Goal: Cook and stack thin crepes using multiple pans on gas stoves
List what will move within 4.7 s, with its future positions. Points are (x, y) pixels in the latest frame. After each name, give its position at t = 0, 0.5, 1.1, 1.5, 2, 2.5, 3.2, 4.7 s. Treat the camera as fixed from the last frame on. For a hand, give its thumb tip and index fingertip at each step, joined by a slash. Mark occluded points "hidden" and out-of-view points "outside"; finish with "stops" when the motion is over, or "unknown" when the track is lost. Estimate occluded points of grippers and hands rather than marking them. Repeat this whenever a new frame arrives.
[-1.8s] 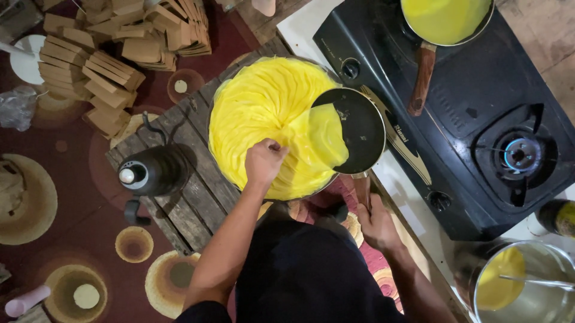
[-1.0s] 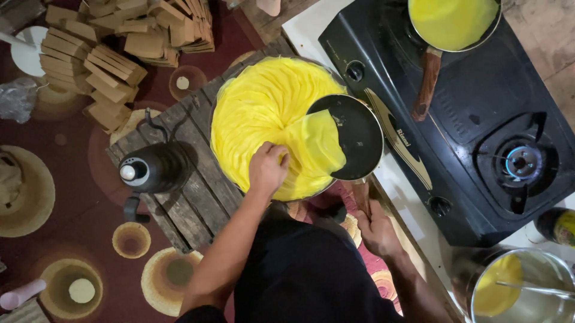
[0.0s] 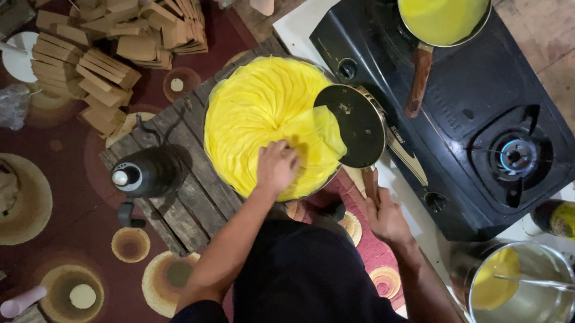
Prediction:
black frying pan with wooden handle: (349, 127) (363, 119) (353, 113) (370, 127) (428, 185) (429, 194) (456, 213) (478, 238)
long metal ladle: (532, 282) (532, 282) (532, 282) (532, 282) (532, 282) (532, 282) (532, 282) (488, 302)
thin yellow crepe: (314, 137) (317, 135) (318, 135) (318, 137) (317, 137) (319, 136) (313, 134) (377, 194)
left hand: (301, 162)/(297, 158) (332, 174)/(329, 172) (319, 154)/(313, 151) (321, 116)/(325, 109) (345, 122)/(340, 124) (347, 121)/(352, 125) (322, 93)/(324, 92) (429, 297)/(419, 306)
right hand: (364, 201)/(370, 192) (375, 194)/(380, 183) (374, 186)/(382, 176) (378, 202)/(390, 189) (385, 262)/(399, 256) (377, 266)/(389, 262) (394, 279)/(401, 274) outside

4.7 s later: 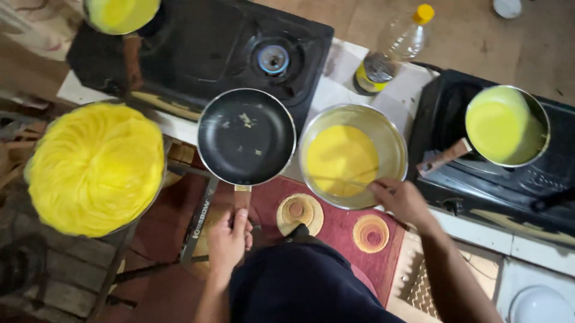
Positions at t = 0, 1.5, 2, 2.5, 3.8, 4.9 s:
black frying pan with wooden handle: (246, 137) (343, 157) (343, 131) (328, 123) (347, 153) (273, 50)
long metal ladle: (352, 183) (391, 157) (403, 154) (379, 153) (383, 168) (339, 178)
left hand: (243, 210)/(247, 224) (309, 212)/(306, 228) (303, 201)/(300, 212) (287, 164)/(276, 183) (290, 201)/(285, 216) (294, 116)/(292, 122)
right hand: (373, 184)/(372, 191) (434, 214)/(429, 202) (428, 234)/(424, 228) (396, 218)/(390, 212) (411, 237)/(400, 231) (355, 204)/(352, 192)

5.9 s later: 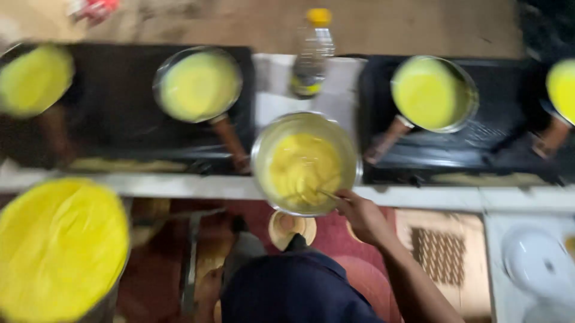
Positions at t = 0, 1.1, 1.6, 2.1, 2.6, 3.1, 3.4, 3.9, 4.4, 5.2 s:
black frying pan with wooden handle: (32, 79) (4, 74) (1, 78) outside (38, 201) (45, 221) (49, 211) (40, 214) (58, 205) (64, 182)
long metal ladle: (323, 193) hidden hidden hidden (310, 187) stops
thin yellow crepe: (34, 80) (11, 76) (11, 81) (9, 114) (43, 210) (77, 219) (72, 221) (61, 223) (88, 217) (88, 214)
right hand: (339, 205)/(334, 197) (67, 119)/(67, 129) (80, 126)/(82, 132) (89, 146)/(92, 153) (115, 232)/(122, 237) (118, 255)/(128, 261) (122, 249)/(135, 252) (113, 250)/(130, 247) (132, 242)/(143, 234) (137, 204)/(147, 196)

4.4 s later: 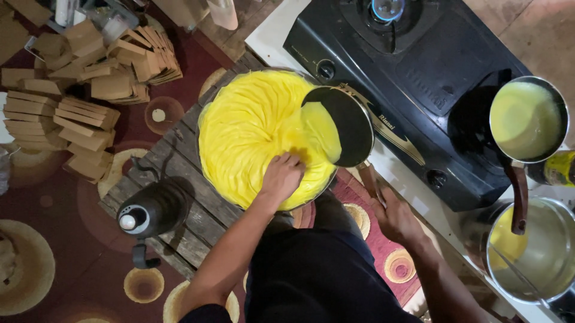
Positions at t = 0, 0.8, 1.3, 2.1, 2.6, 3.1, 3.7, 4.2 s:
black frying pan with wooden handle: (338, 127) (349, 107) (342, 109) (477, 170) (516, 201) (502, 205) (521, 220) outside
long metal ladle: (517, 273) (517, 273) (517, 273) (517, 273) (525, 277) (529, 265) outside outside
thin yellow crepe: (310, 136) (313, 134) (313, 138) (312, 151) stops
left hand: (303, 169)/(300, 172) (302, 173)/(298, 175) (301, 157)/(296, 149) (433, 278)/(421, 264) (460, 275)/(454, 280) (462, 288)/(454, 292) (474, 297)/(461, 305) outside
right hand: (369, 205)/(375, 203) (394, 178)/(398, 174) (385, 181)/(393, 169) (432, 302)/(421, 268) (531, 301)/(543, 296) (546, 287)/(533, 276) outside outside

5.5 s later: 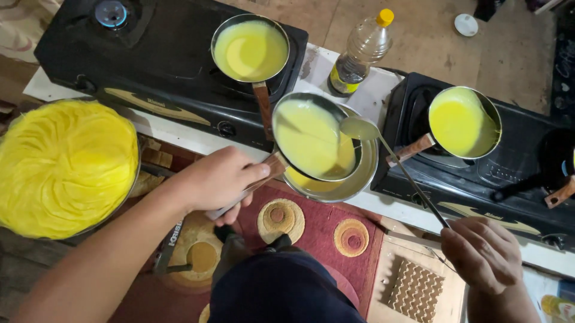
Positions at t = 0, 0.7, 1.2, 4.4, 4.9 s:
black frying pan with wooden handle: (314, 137) (334, 138) (301, 160) (105, 0) hidden
long metal ladle: (390, 154) (398, 158) (384, 174) (344, 184) (344, 184)
left hand: (267, 170)/(245, 200) (261, 202)/(252, 207) (223, 168)/(217, 176) unknown
right hand: (446, 243)/(447, 236) (458, 248)/(454, 250) (440, 261)/(438, 254) (377, 270)/(380, 263) (398, 312)/(395, 305)

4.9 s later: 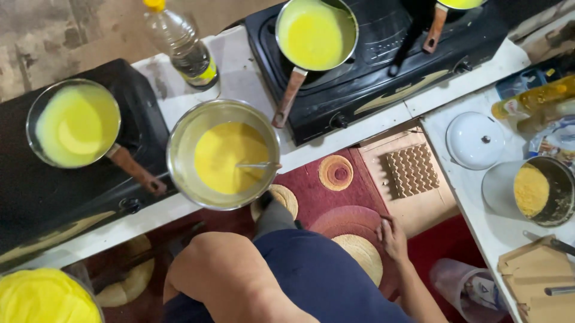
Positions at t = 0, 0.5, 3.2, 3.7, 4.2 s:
black frying pan with wooden handle: (461, 4) (461, 4) outside outside outside
right hand: (382, 219)/(379, 214) (379, 171)/(374, 167) (461, 39)/(446, 43) (443, 41)/(433, 46) (422, 132)/(413, 134)

